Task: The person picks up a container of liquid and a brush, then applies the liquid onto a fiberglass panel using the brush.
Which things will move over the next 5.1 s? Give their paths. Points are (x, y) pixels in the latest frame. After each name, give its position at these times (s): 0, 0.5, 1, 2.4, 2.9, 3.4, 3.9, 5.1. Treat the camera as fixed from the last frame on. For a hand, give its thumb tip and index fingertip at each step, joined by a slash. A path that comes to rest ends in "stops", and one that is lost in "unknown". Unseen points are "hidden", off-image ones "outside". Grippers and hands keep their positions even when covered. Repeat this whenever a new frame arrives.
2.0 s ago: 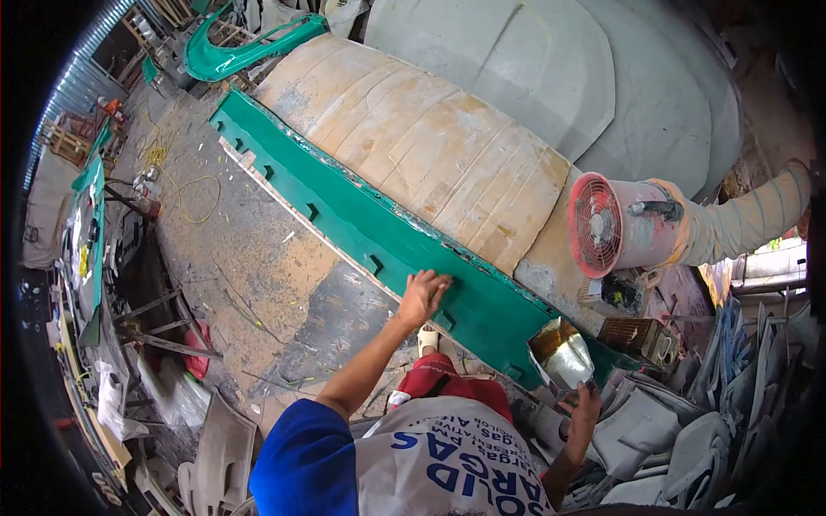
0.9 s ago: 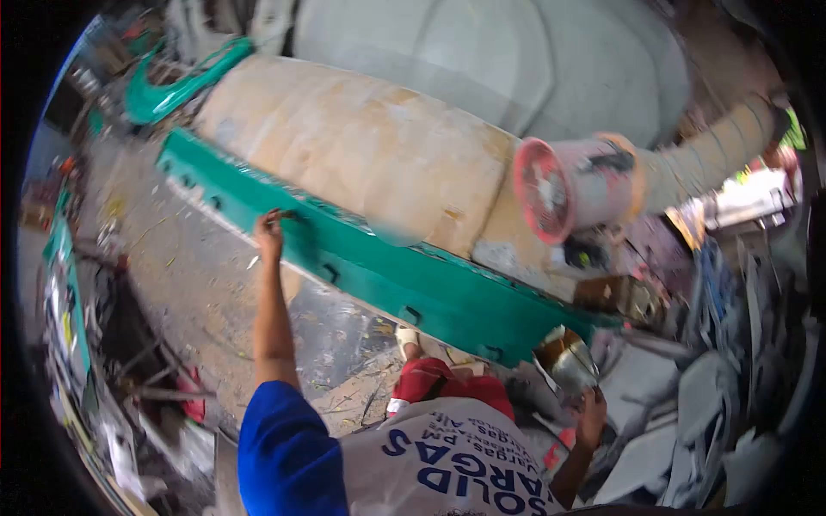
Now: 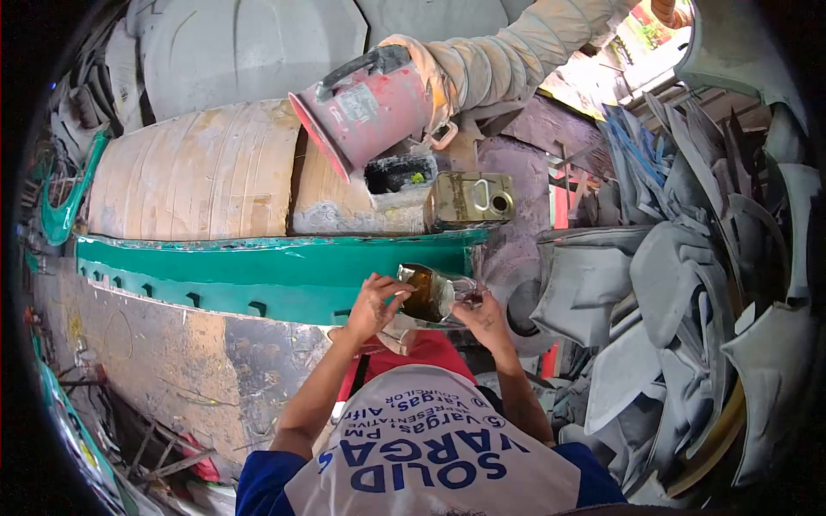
small wooden-handled paintbrush: (403, 290) (434, 262) (456, 260) (453, 263) (454, 260) (476, 253) (442, 253) (417, 268)
cut-open shiny metal can: (430, 294) (485, 283) (518, 290) (526, 293) (526, 293) (526, 296) (524, 296) (474, 275)
left hand: (403, 295)/(408, 290) (424, 274)/(423, 265) (447, 274)/(447, 266) (445, 270)/(445, 265) (452, 270)/(459, 261) (472, 268)/(481, 255) (436, 271)/(439, 261) (412, 280)/(410, 271)
right hand: (451, 307)/(463, 291) (509, 292)/(514, 285) (543, 300)/(544, 291) (553, 301)/(553, 295) (553, 303)/(552, 298) (549, 309)/(547, 304) (550, 306)/(549, 301) (499, 282)/(502, 272)

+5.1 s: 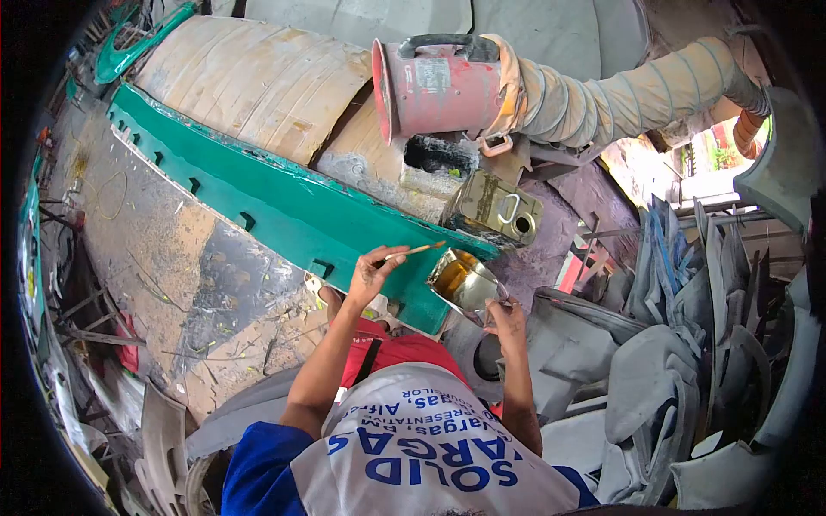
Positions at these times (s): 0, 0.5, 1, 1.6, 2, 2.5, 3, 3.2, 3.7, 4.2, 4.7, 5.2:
small wooden-handled paintbrush: (416, 250) (391, 231) (447, 262) (424, 260) (424, 255) (451, 267) (457, 270) (426, 247) (433, 255) (352, 209) (345, 209) (430, 258)
cut-open shiny metal can: (467, 285) (490, 300) (502, 311) (494, 309) (502, 317) (501, 320) (499, 320) (498, 318) (489, 312) (483, 306) (487, 307) (505, 318)
left hand: (405, 259)/(407, 250) (391, 256)/(389, 240) (441, 285)/(446, 271) (410, 269)/(409, 266) (417, 270)/(419, 276) (448, 277)/(444, 286) (452, 276)/(442, 279) (423, 255)/(413, 265) (433, 267)/(430, 275) (346, 211)/(347, 229) (346, 217)/(351, 228) (433, 274)/(427, 279)
right hand: (489, 302)/(495, 296) (516, 319)/(519, 316) (527, 329)/(528, 327) (522, 329)/(518, 327) (528, 338)/(525, 335) (527, 341)/(525, 339) (524, 342)/(523, 339) (524, 339)/(522, 337) (518, 331)/(518, 329) (515, 325)/(515, 324) (517, 326)/(515, 324) (533, 339)/(532, 336)

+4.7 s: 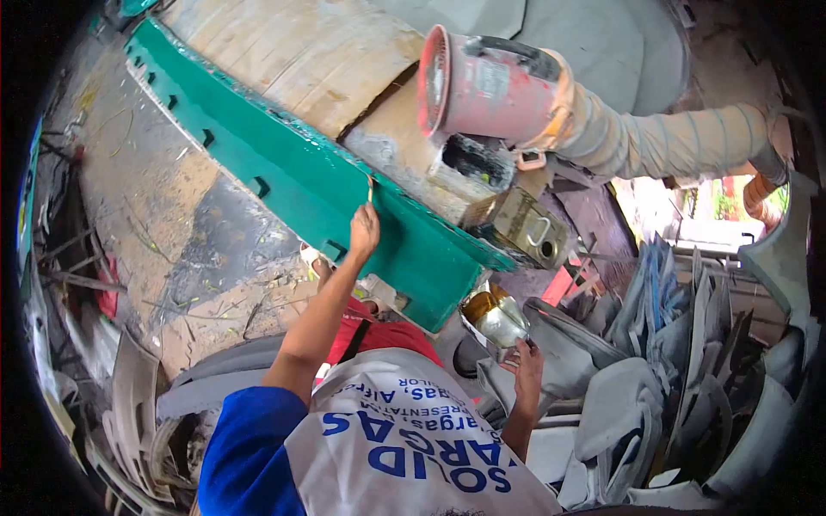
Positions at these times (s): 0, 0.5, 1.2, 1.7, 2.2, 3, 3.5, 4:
small wooden-handled paintbrush: (370, 193) (446, 258) (433, 241) (439, 254) (351, 186) (371, 195) (403, 217) (384, 202)
cut-open shiny metal can: (494, 317) (508, 329) (506, 327) (493, 310) (446, 278) (427, 259) (482, 307) (488, 311)
left hand: (370, 203)/(372, 214) (447, 275)/(439, 278) (419, 255)/(415, 253) (432, 270)/(428, 267) (345, 193)/(340, 195) (361, 198)/(364, 195) (400, 242)/(400, 222) (371, 209)/(377, 201)
right hand: (520, 341)/(517, 338) (531, 355)/(529, 350) (530, 350)/(526, 346) (517, 331)/(515, 330) (473, 299)/(479, 291) (449, 280)/(459, 278) (507, 334)/(506, 329) (516, 336)/(510, 334)

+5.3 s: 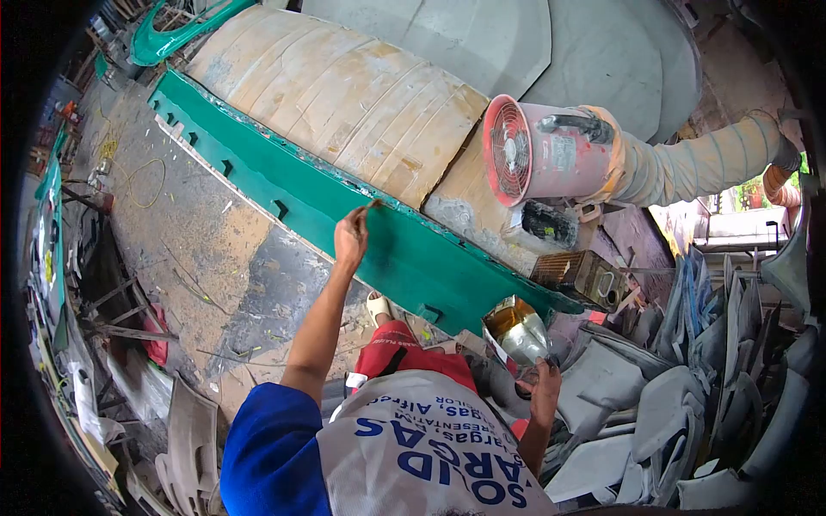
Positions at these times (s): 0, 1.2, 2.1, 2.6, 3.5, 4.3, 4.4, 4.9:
small wooden-handled paintbrush: (366, 209) (497, 313) (475, 277) (423, 242) (512, 295) (528, 305) (539, 312) (549, 320)
cut-open shiny metal can: (518, 333) (518, 318) (546, 343) (546, 347) (569, 368) (584, 373) stops
left hand: (365, 213)/(365, 209) (486, 317)/(495, 313) (472, 293)/(474, 281) (414, 250)/(417, 243) (513, 310)/(514, 296) (528, 324)/(528, 311) (539, 332)/(541, 320) (540, 333)/(548, 324)
right hand: (541, 360)/(538, 357) (540, 337)/(542, 331) (569, 364)/(566, 364) (571, 368)/(566, 368) (587, 391)/(583, 387) (601, 394)/(597, 388) stops

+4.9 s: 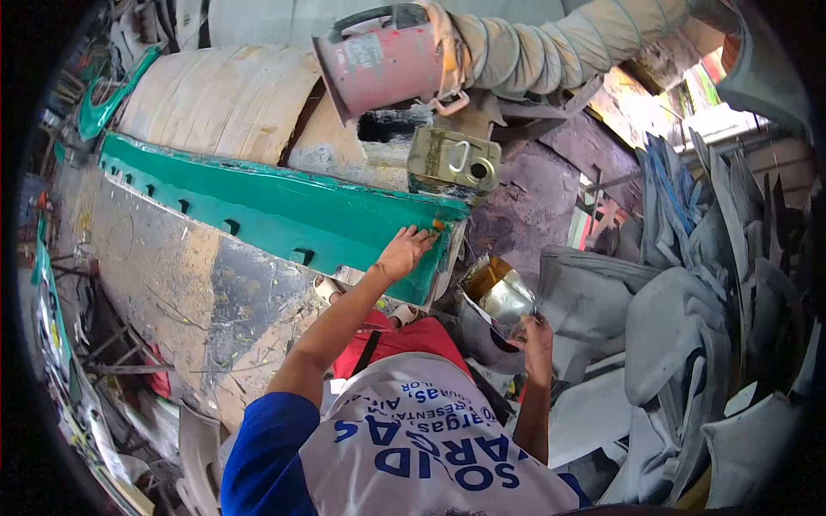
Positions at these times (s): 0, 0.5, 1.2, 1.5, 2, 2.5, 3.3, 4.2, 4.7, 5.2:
small wooden-handled paintbrush: (432, 231) (429, 231) (446, 262) (436, 249) (425, 261) (425, 234) (422, 265) (418, 254) (387, 243) (395, 251)
cut-open shiny metal can: (498, 295) (486, 301) (475, 282) (475, 273) (487, 280) (492, 282) (489, 281) (489, 279) (488, 276) (475, 267)
left hand: (425, 250)/(433, 237) (417, 250)/(433, 233) (441, 267)/(449, 261) (428, 251)/(435, 248) (411, 266)/(423, 260) (412, 231)/(415, 234) (405, 278)/(422, 266) (405, 250)/(407, 249) (378, 240)/(378, 242) (393, 255)/(401, 252)
right hand: (527, 317)/(526, 312) (509, 327)/(510, 322) (495, 302)/(504, 297) (492, 291)/(503, 286) (508, 301)/(512, 301) (516, 304)/(516, 303) (512, 304)/(516, 300) (514, 301)/(515, 299) (512, 296)/(516, 291) (498, 286)/(506, 281)

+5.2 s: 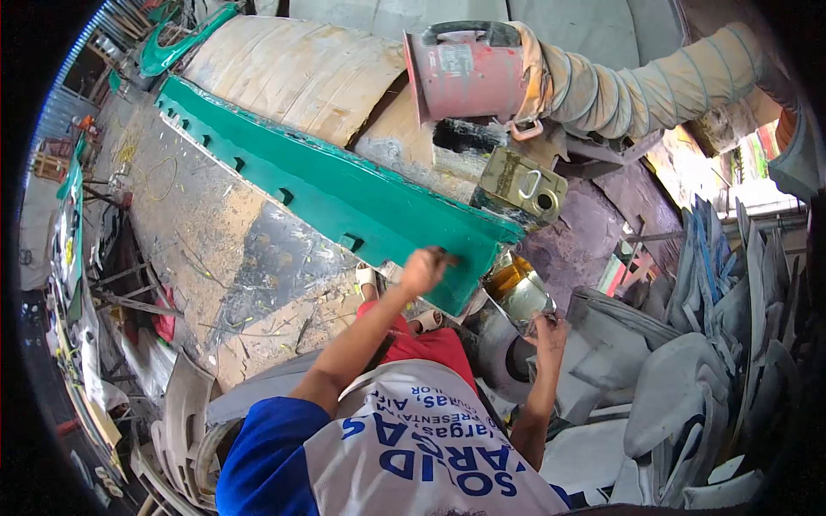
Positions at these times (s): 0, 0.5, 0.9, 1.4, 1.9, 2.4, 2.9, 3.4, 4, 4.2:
small wooden-handled paintbrush: (447, 259) (430, 244) (359, 204) (449, 256) (322, 186) (426, 240) (402, 225) (468, 240) (389, 192) (412, 220)
cut-open shiny metal can: (519, 292) (454, 254) (449, 247) (517, 287) (511, 277) (522, 304) (542, 324) (528, 319) (441, 250) (427, 239)
left hand: (444, 262)/(451, 261) (423, 249)/(430, 246) (348, 200)/(352, 200) (450, 264)/(448, 260) (313, 183)/(316, 180) (434, 265)/(437, 259) (392, 225)/(400, 223) (463, 235)/(465, 233) (376, 192)/(388, 190) (395, 221)/(408, 225)
right hand: (537, 314)/(543, 311) (468, 273)/(481, 267) (471, 264)/(481, 263) (538, 315)/(541, 312) (533, 308)/(532, 310) (538, 340)/(540, 338) (559, 358)/(561, 353) (541, 352)/(545, 347) (454, 271)/(468, 272) (430, 254)/(455, 260)

